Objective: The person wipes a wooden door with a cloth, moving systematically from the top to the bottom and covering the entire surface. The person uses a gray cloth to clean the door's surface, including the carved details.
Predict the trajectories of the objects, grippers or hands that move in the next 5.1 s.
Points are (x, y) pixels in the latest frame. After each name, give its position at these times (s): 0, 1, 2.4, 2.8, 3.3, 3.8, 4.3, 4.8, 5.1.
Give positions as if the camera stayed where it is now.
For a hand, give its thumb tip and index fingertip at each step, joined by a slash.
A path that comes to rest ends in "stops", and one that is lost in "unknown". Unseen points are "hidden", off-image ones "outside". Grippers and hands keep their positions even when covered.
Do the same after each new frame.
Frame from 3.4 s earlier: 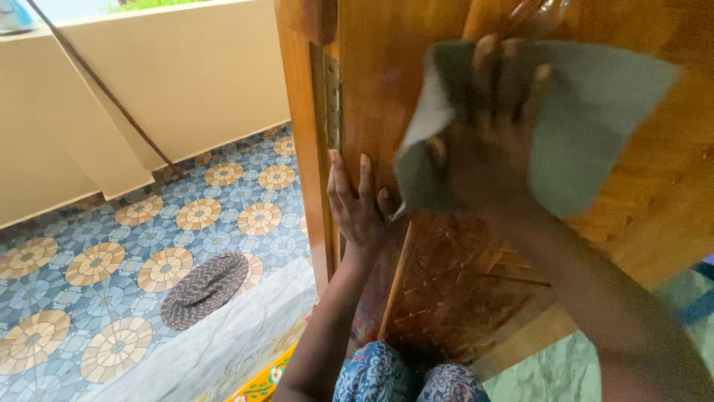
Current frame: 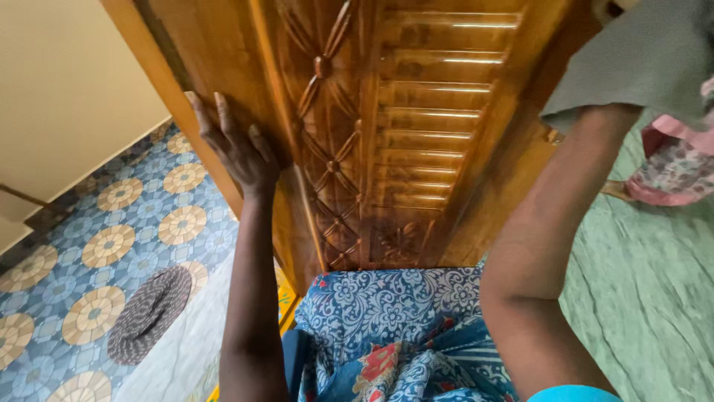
gray cloth: (638, 65) (403, 206) (399, 267) (405, 294) (403, 267) (388, 223) (386, 182) (348, 136) (406, 125)
left hand: (248, 122)/(218, 95) (262, 115)/(236, 82) (372, 235)/(369, 238) (400, 249)/(393, 236) (372, 252)/(376, 231) (344, 188)/(342, 182) (397, 170)/(364, 139) (331, 105)/(294, 73) (471, 112)/(460, 66)
right hand: (608, 5)/outside (371, 204)/(356, 192) (412, 241)/(395, 219) (398, 267)/(390, 250) (421, 246)/(431, 241) (414, 223)/(415, 212) (456, 182)/(458, 173) (600, 133)/(603, 134) (570, 130)/(595, 127)

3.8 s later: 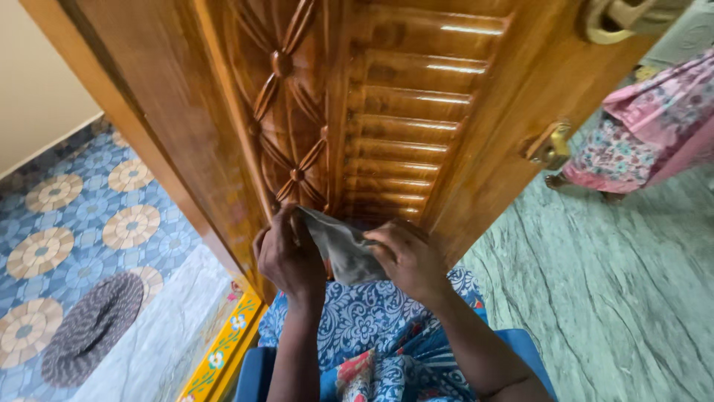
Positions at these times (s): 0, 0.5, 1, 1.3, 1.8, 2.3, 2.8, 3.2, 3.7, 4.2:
gray cloth: (344, 248) (341, 203) (298, 157) (358, 143) (313, 165) (329, 174) (425, 129) (395, 107) (297, 216) (221, 158)
left hand: (295, 214)/(293, 207) (353, 187)/(316, 158) (276, 124)/(231, 92) (422, 128)/(408, 83) (343, 151)/(323, 108) (369, 164)/(352, 140) (483, 136)/(502, 94) (418, 71)/(401, 13) (277, 203)/(234, 187) (213, 144)/(156, 143)
right hand: (371, 245)/(371, 234) (411, 202)/(412, 193) (544, 151)/(547, 151) (517, 147)/(540, 145) (527, 158)/(540, 153) (530, 164)/(542, 158) (402, 231)/(413, 201) (401, 132)/(443, 49) (295, 250)/(295, 208) (215, 199)/(202, 140)

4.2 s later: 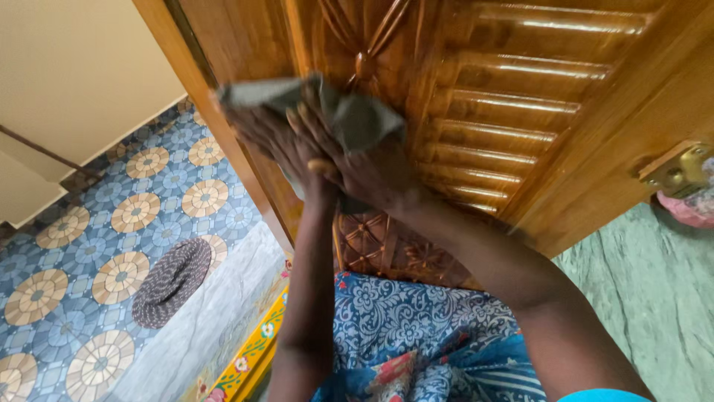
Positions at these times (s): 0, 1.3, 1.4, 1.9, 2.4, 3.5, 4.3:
gray cloth: (318, 128) (507, 215) (495, 221) (514, 97) (452, 73) (471, 95) (475, 78)
left hand: (309, 113)/(261, 108) (542, 229)/(572, 209) (529, 233)/(565, 214) (539, 78)/(546, 10) outside (469, 34)/(458, 22) (462, 32)/(452, 2)
right hand: (309, 169)/(306, 108) (523, 244)/(574, 217) (518, 247)/(566, 217) (555, 112)/(641, 55) (506, 29)/outside (548, 52)/(577, 23) (520, 46)/(542, 28)

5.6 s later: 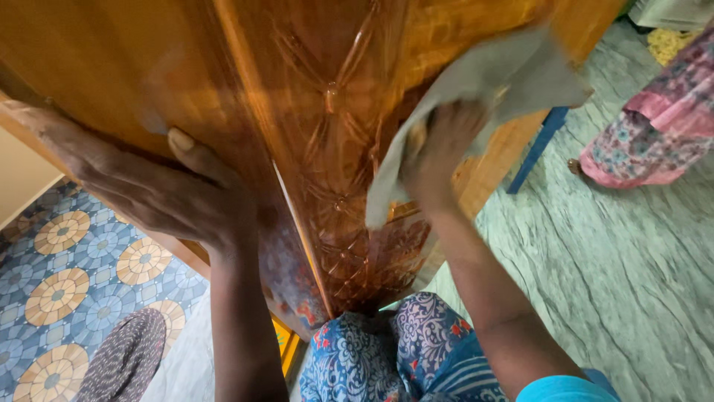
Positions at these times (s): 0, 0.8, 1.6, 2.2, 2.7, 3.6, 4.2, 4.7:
gray cloth: (469, 106) (365, 50) (393, 124) (268, 93) (281, 139) (320, 38) (443, 82) (425, 132)
left hand: (163, 146)/(64, 128) (140, 135)/(66, 114) (126, 132)/(71, 96) (127, 139)/(55, 105) (308, 180)/(296, 158) (320, 11)/outside (451, 83)/(449, 26) (437, 136)/(447, 92)
right hand: (413, 123)/(436, 93) (343, 20)/outside (392, 138)/(393, 100) (249, 136)/(238, 86) (283, 152)/(254, 122) (332, 14)/outside (456, 87)/(511, 50) (439, 134)/(486, 106)

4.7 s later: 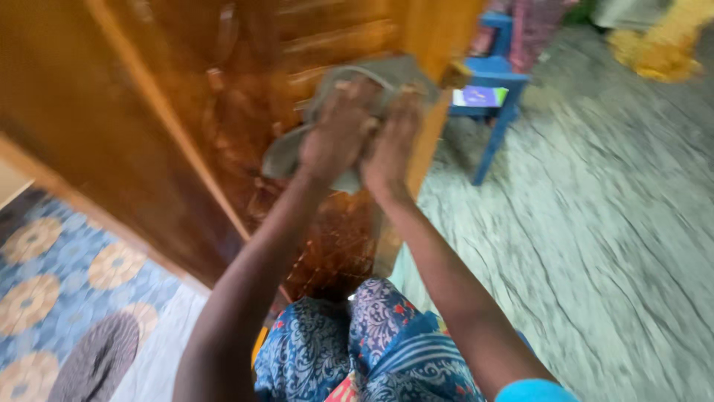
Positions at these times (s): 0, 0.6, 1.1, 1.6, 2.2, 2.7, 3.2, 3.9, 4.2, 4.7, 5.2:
gray cloth: (355, 121) (233, 58) (196, 76) (188, 76) (250, 212) (250, 177) (257, 46) (343, 104) (328, 123) (193, 30) (72, 75)
left hand: (368, 123)/(371, 80) (174, 25)/(184, 25) (193, 89)/(167, 51) (165, 97)/(111, 61) (265, 226)/(225, 212) (248, 195)/(204, 175) (253, 18)/outside (362, 106)/(358, 70) (350, 122)/(355, 82) outside (26, 77)/outside
right hand: (369, 121)/(407, 90) (180, 15)/outside (161, 43)/outside (159, 68)/(161, 1) (261, 221)/(264, 186) (247, 188)/(260, 144) (264, 2)/outside (365, 109)/(403, 83) (352, 116)/(395, 93) outside (27, 71)/outside

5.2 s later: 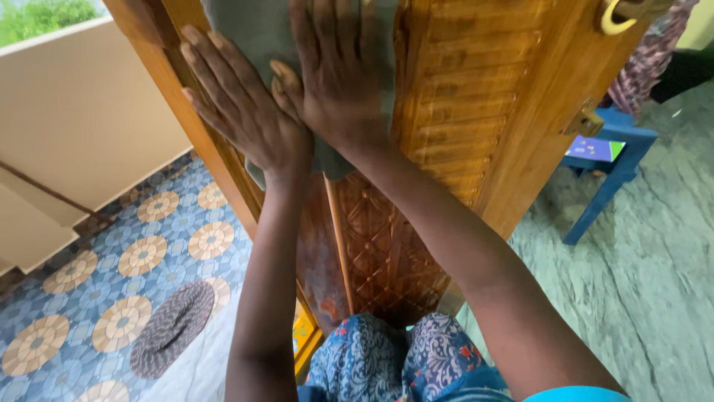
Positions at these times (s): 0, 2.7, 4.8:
gray cloth: (301, 73) (394, 61) (461, 44)
right hand: (277, 67)/outside (415, 34)/outside (487, 18)/outside

